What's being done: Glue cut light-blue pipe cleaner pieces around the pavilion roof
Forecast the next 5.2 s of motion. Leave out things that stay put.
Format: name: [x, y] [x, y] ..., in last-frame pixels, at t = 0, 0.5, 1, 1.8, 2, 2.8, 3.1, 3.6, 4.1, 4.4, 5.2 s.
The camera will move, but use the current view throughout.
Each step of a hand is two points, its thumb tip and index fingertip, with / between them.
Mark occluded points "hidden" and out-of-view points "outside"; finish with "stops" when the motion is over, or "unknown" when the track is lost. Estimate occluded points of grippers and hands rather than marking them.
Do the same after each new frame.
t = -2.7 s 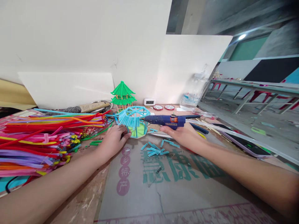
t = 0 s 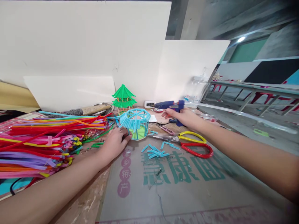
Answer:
dark blue hot glue gun: [172, 106] [157, 108] [157, 111] [159, 122] [159, 121] [158, 110] stops
right hand: [166, 110]/[164, 117] [155, 111]/[158, 113] [164, 120]/[165, 118] [168, 123]/[159, 119] [163, 123]/[157, 120] [162, 111]/[159, 111] [164, 112]/[161, 111] [165, 113]/[164, 112] [159, 122]/[157, 126] [150, 138]/[155, 142] [150, 121]/[148, 118]

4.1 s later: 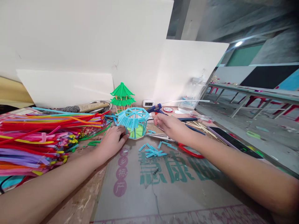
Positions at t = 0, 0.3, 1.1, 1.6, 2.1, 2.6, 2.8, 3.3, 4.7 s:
short light-blue pipe cleaner piece: hidden hidden [147, 119] [143, 122] [143, 122] [141, 123] stops
right hand: [157, 121]/[155, 125] [148, 137]/[153, 141] [149, 119]/[147, 117] [145, 123]/[146, 129] [144, 123]/[145, 129] [142, 124]/[143, 132] [141, 124]/[142, 132] [142, 124]/[141, 133] [146, 135]/[139, 121]

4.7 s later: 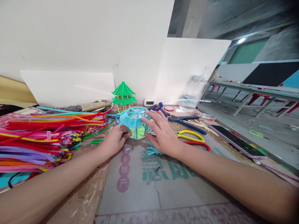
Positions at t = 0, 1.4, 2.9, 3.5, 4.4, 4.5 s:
right hand: [148, 133]/[141, 119] [147, 133]/[144, 119] [145, 138]/[139, 132] [143, 133]/[137, 122] [140, 132]/[138, 121] [140, 130]/[139, 121]

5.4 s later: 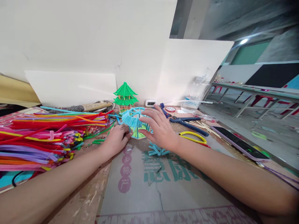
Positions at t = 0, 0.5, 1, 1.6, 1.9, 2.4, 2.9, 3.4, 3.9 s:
right hand: [141, 131]/[139, 121] [141, 129]/[140, 118] [140, 128]/[139, 119] [143, 129]/[139, 121] [152, 127]/[155, 130] [175, 121]/[172, 121] [172, 116]/[171, 117] [156, 115]/[151, 103] [196, 119]/[196, 121]

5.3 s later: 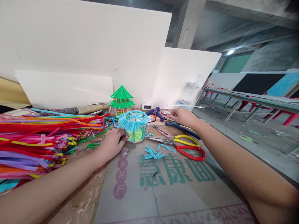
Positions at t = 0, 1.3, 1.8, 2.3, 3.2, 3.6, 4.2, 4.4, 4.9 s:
dark blue hot glue gun: [156, 112] [172, 116] [170, 124] [168, 129] [168, 129] [168, 130] stops
right hand: [167, 116]/[171, 118] [162, 123]/[162, 128] [163, 129]/[162, 135] [161, 133]/[163, 142] [161, 134]/[156, 129] [159, 135]/[154, 127] [159, 136]/[154, 129] [158, 137]/[154, 131] [160, 137]/[160, 142]

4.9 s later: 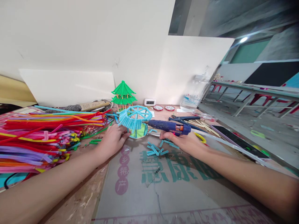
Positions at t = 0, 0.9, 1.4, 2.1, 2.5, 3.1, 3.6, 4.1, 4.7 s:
dark blue hot glue gun: [169, 126] [170, 126] [171, 125] [169, 127] [175, 119] [159, 101] [157, 107] stops
right hand: [163, 132]/[163, 138] [161, 131]/[155, 124] [162, 130]/[159, 126] [161, 132]/[155, 124] [168, 125]/[165, 133] [156, 106]/[157, 105] [160, 112]/[162, 111] [155, 144]/[161, 145] [152, 134]/[154, 136]

